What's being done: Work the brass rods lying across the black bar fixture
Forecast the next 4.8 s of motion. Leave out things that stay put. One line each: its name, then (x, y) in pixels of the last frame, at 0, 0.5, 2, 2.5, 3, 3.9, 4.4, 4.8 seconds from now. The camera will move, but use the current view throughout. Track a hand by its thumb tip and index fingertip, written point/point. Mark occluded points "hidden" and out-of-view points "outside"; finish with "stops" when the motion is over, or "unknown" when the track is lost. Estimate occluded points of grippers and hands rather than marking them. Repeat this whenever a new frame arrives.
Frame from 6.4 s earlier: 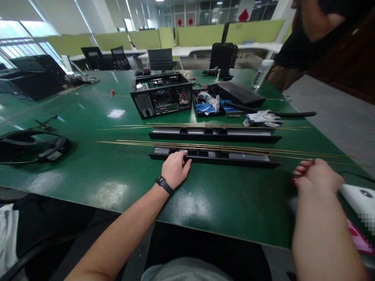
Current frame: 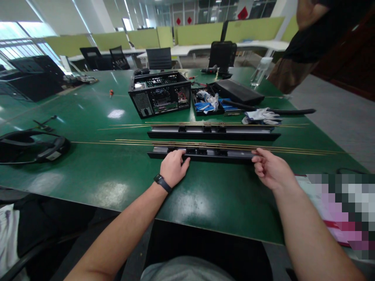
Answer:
long thin brass rod: (197, 147) hidden (189, 147) (208, 148) (216, 151) (193, 151) (196, 150) (220, 154)

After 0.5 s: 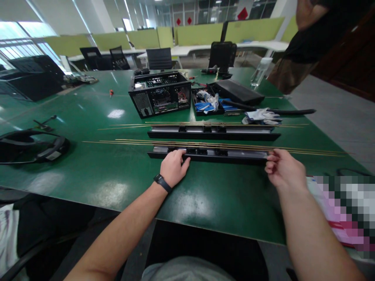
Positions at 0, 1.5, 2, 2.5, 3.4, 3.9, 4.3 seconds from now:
long thin brass rod: hidden (189, 147) (208, 148) (216, 151) (193, 151) (196, 150) (219, 154)

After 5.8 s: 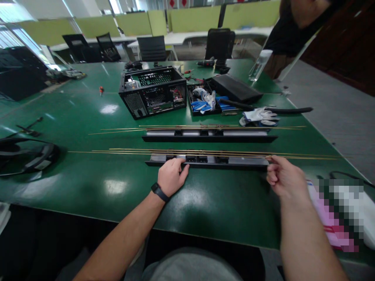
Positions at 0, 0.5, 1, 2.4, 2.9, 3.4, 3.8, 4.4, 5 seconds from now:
long thin brass rod: (203, 155) (199, 154) (196, 153) (201, 152) (194, 152) (193, 152) (188, 152) (184, 153) (198, 152)
right hand: (269, 155)/(269, 158) (261, 154)/(261, 158) (258, 154)/(257, 158) (268, 157)/(268, 157) (256, 154)/(251, 157) (253, 152)/(253, 158) (246, 153)/(244, 158) (242, 152)/(242, 158) (267, 155)/(267, 157)

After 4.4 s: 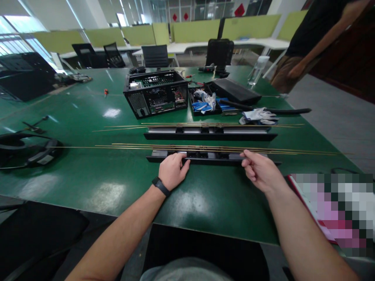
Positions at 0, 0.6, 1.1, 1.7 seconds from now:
long thin brass rod: (185, 149) (199, 150) (200, 150) (218, 151)
right hand: (242, 147)/(243, 154) (267, 151)/(268, 153) (268, 152)/(268, 153) (289, 156)/(292, 157)

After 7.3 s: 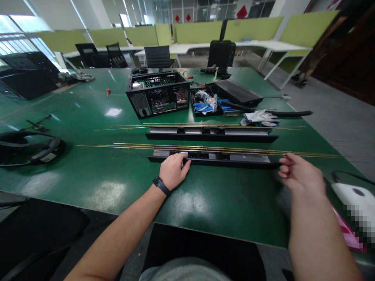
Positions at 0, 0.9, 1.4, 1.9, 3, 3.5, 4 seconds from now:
long thin brass rod: (212, 151) (194, 150) (223, 151) (207, 150) (217, 151) (236, 153) (221, 152)
right hand: (284, 155)/(287, 155) (256, 152)/(254, 154) (295, 157)/(298, 158) (278, 153)/(280, 155) (288, 155)/(289, 157) (306, 161)/(313, 159) (290, 156)/(293, 156)

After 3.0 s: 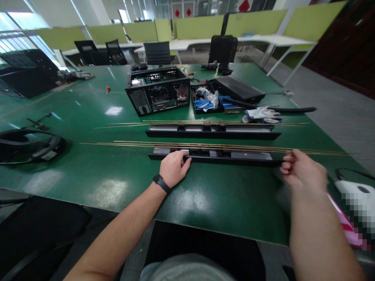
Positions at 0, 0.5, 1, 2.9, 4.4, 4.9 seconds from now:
long thin brass rod: (218, 148) (237, 151) (222, 149) (214, 148) (234, 151) (235, 151)
right hand: (290, 152)/(292, 154) (309, 159)/(316, 157) (292, 153)/(296, 153) (281, 153)/(287, 153) (305, 159)/(312, 157) (306, 160)/(311, 156)

